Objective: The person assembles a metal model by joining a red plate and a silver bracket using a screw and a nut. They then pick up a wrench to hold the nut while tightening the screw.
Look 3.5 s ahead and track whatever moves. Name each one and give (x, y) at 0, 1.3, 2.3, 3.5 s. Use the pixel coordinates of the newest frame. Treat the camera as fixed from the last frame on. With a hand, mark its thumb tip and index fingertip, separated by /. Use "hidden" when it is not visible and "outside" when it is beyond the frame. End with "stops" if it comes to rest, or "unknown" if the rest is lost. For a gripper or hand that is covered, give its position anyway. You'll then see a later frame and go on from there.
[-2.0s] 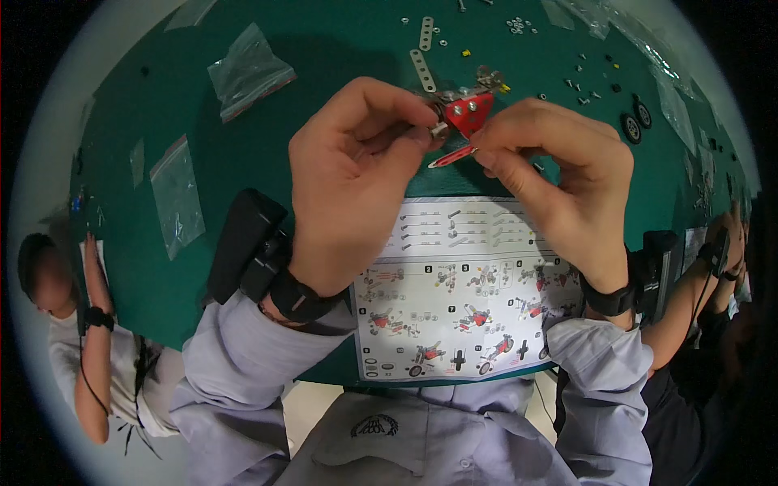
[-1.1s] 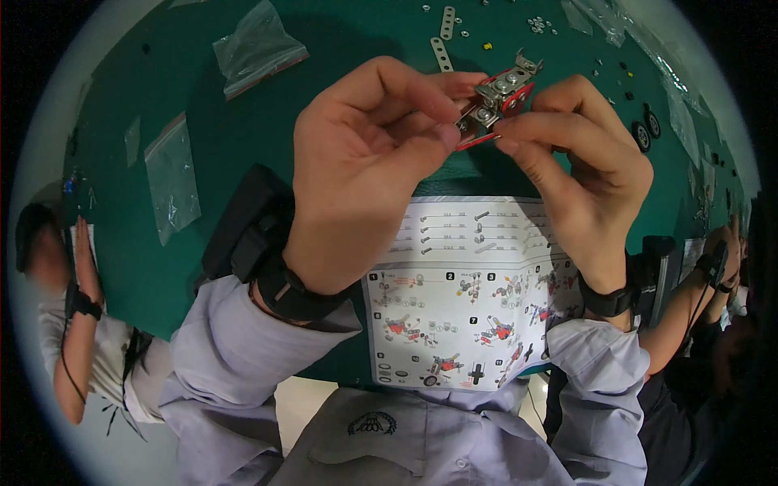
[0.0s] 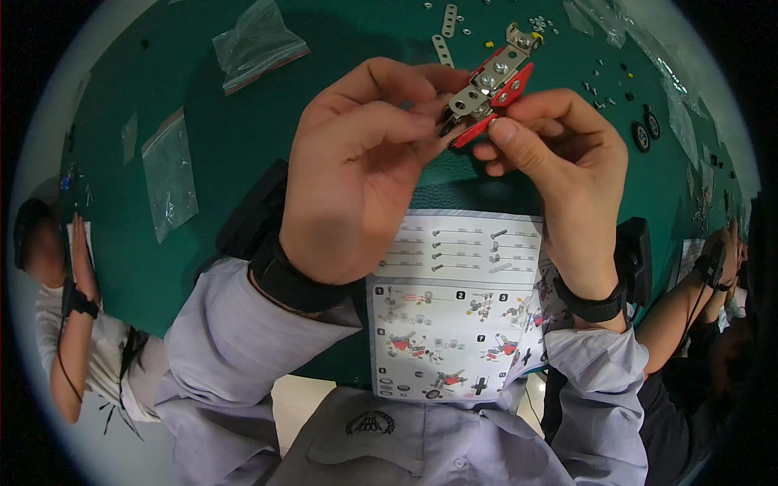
red and silver metal model assembly: (492, 85) (517, 242) (500, 260) (469, 227)
short red perforated strip: (474, 131) (512, 224) (518, 232) (520, 158)
short silver slotted strip: (469, 128) (513, 244) hidden (516, 165)
left hand: (416, 121)/(414, 95) (458, 199)/(513, 180) (486, 311)/(515, 231) (467, 223)/(468, 142)
right hand: (494, 126)/(499, 115) (527, 192)/(533, 170) (554, 290)/(538, 179) (525, 191)/(514, 162)

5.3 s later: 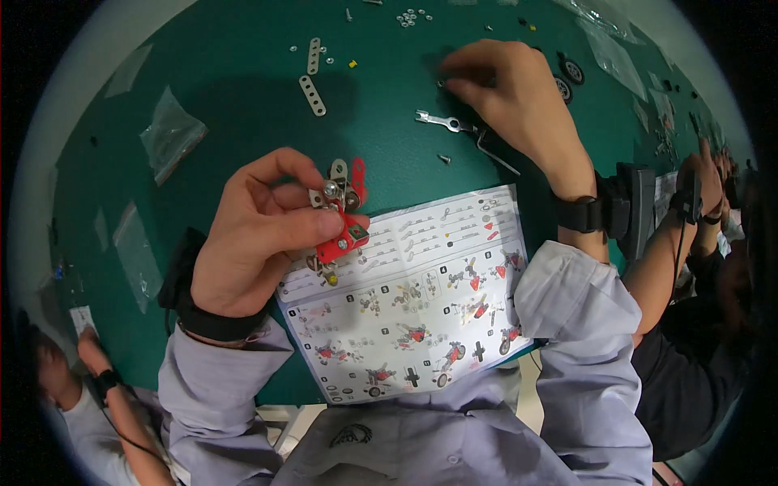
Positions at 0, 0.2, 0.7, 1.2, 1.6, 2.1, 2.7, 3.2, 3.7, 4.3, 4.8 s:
red and silver metal model assembly: (339, 225) (343, 229) (340, 229) (336, 200) (326, 202) (339, 201) (348, 199) (339, 198) stops
short red perforated strip: (359, 176) (361, 181) (361, 180) (344, 148) (342, 172) (347, 170) (354, 149) (343, 144) stops
small silver nut: hidden hidden hidden (355, 178) (404, 149) (462, 118) (519, 92) (420, 116) (427, 117) stops
left hand: (330, 224)/(317, 182) (329, 225)/(319, 185) (331, 227)/(326, 181) (334, 221)/(301, 169) (335, 227)/(268, 210) (338, 219)/(280, 219) (327, 190)/(303, 183) (315, 187)/(296, 178) stops
right hand: (462, 81)/(453, 66) (452, 35)/(449, 26) (441, 23)/(447, 22) (380, 199)/(377, 186) (381, 197)/(366, 172) (394, 200)/(378, 171) (514, 111)/(511, 100) (442, 114)/(439, 104) (457, 123)/(447, 99) (442, 132)/(430, 110) (442, 129)/(436, 119)

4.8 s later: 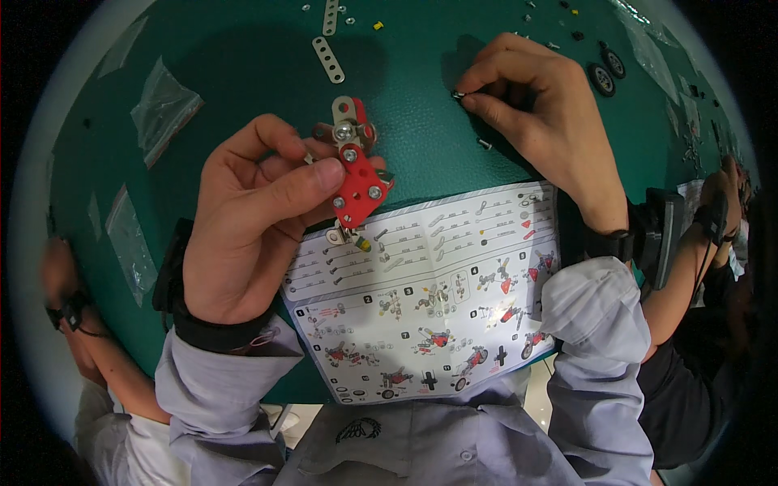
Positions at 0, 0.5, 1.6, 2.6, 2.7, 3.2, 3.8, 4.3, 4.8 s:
red and silver metal model assembly: (357, 178) (359, 177) (353, 176) (351, 175) (349, 175) (331, 190) (332, 191) (336, 185) (348, 176)
short red perforated strip: (362, 113) (363, 112) (359, 109) (357, 109) (354, 108) (333, 145) (334, 158) (340, 141) (352, 123)
right hand: (473, 103)/(468, 90) (479, 102)/(477, 90) (491, 105)/(485, 94) (490, 105)/(479, 90) (493, 106)/(483, 91) (504, 121)/(491, 100) (504, 119)/(490, 96) (502, 116)/(490, 93) (482, 144)/(466, 105)

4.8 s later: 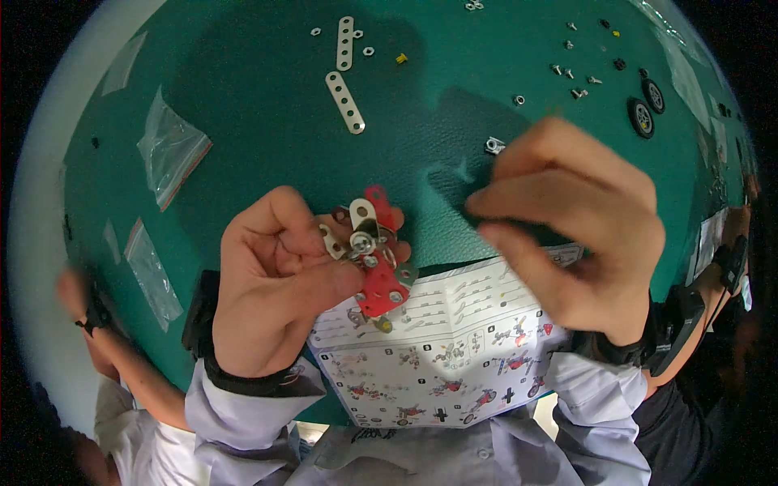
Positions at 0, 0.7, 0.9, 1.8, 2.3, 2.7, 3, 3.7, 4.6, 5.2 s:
red and silver metal model assembly: (377, 265) (397, 298) (392, 295) (405, 294) (406, 294) (392, 297) (353, 266) (414, 256) (379, 225) (241, 150)
short red perforated strip: (379, 204) (414, 226) (410, 216) (422, 217) (432, 230) (416, 243) (413, 279) (475, 255) (411, 224) (370, 205)
short silver slotted strip: hidden hidden hidden hidden hidden hidden hidden (463, 267) (417, 229) (387, 205)
left hand: (351, 288)/(309, 250) (368, 298)/(367, 182) (363, 286)/(366, 164) (379, 286)/(374, 159) (385, 301)/(369, 161) (353, 272)/(345, 264) (362, 268)/(414, 315) (369, 257)/(387, 247) (333, 250)/(366, 150) (204, 135)/(227, 100)
right hand: (514, 222)/(502, 187) (566, 162)/(572, 140) (553, 162)/(559, 141) (467, 231)/(457, 200) (455, 230)/(446, 211) (450, 263)/(431, 262) (443, 294)/(430, 268) (488, 273)/(487, 256) (481, 271)/(525, 238) (397, 208)/(405, 185)

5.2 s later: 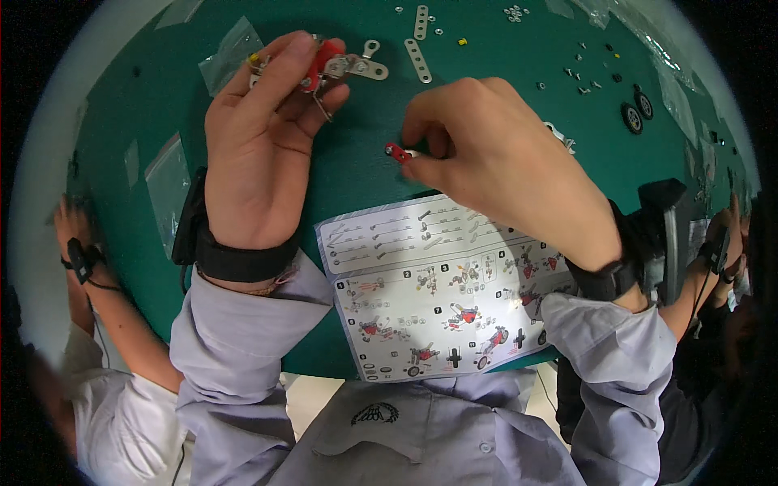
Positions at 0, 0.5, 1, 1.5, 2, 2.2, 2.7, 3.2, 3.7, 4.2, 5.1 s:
red and silver metal model assembly: (319, 67) (305, 71) (346, 107) (350, 97) (354, 86) stops
short red perforated strip: (397, 152) (396, 148) (468, 144) (486, 147) (498, 163) (499, 171) (499, 173) (488, 170) (454, 166) (398, 76) (446, 118)
short silver slotted strip: (412, 154) (415, 156) (419, 159) (435, 169) (460, 147) (466, 162) (472, 177) (468, 180) hidden hidden hidden
small silver screw: (389, 151) (391, 148) (463, 139) (479, 143) (491, 160) (492, 170) (492, 172) (482, 171) (464, 177) (447, 182) (450, 145)
left hand: (287, 52)/(305, 38) (307, 51)/(305, 32) (361, 113)/(363, 61) (398, 171)/(416, 150) (429, 162)/(438, 131) (445, 178)/(450, 143) (456, 194)/(463, 161) (456, 200)/(467, 144) (432, 170)/(438, 126) (365, 90)/(357, 58) (417, 130)/(402, 96)
right hand: (421, 156)/(430, 140) (418, 148)/(432, 149) (486, 156)/(490, 156) (499, 160)/(497, 146) (512, 172)/(508, 163) (515, 175)/(511, 165) (518, 180)/(511, 169) (506, 168)/(499, 163) (480, 161)/(465, 157) (463, 182)/(456, 169) (472, 167)/(468, 145)

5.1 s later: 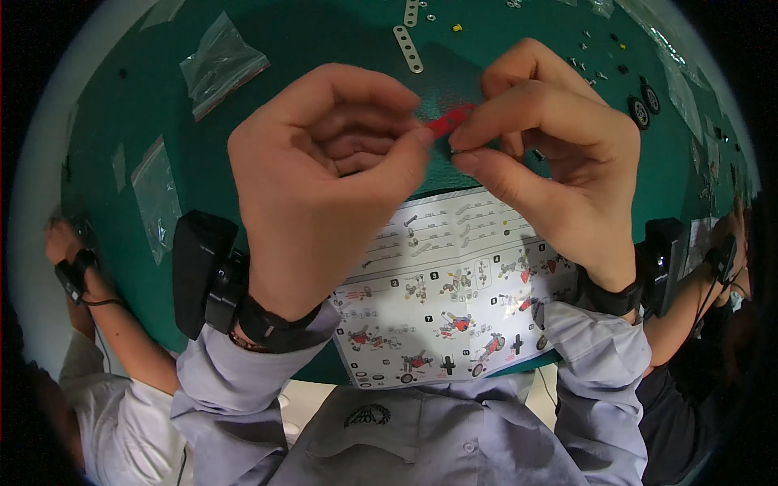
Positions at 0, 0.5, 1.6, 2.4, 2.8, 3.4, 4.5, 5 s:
short red perforated strip: (449, 122) hidden (482, 133) (450, 118) (450, 123) (444, 140) (453, 165) (452, 157)
short silver slotted strip: hidden hidden (451, 142) (453, 110) hidden hidden hidden (457, 156)
small silver screw: (453, 151) (453, 156) (464, 135) (454, 123) (455, 121) (453, 134) (455, 166) (455, 157)
left hand: (418, 134)/(401, 97) (433, 153)/(418, 108) (425, 153)/(423, 114) (426, 148)/(429, 99) (431, 149)/(433, 100) (428, 152)/(432, 130) (430, 175)/(437, 161) (431, 170)/(442, 152)
right hand: (475, 174)/(473, 152) (466, 175)/(462, 151) (480, 150)/(477, 130) (461, 143)/(472, 125) (460, 131)/(463, 103) (459, 145)/(459, 129) (512, 140)/(506, 126) (578, 94)/(574, 83)

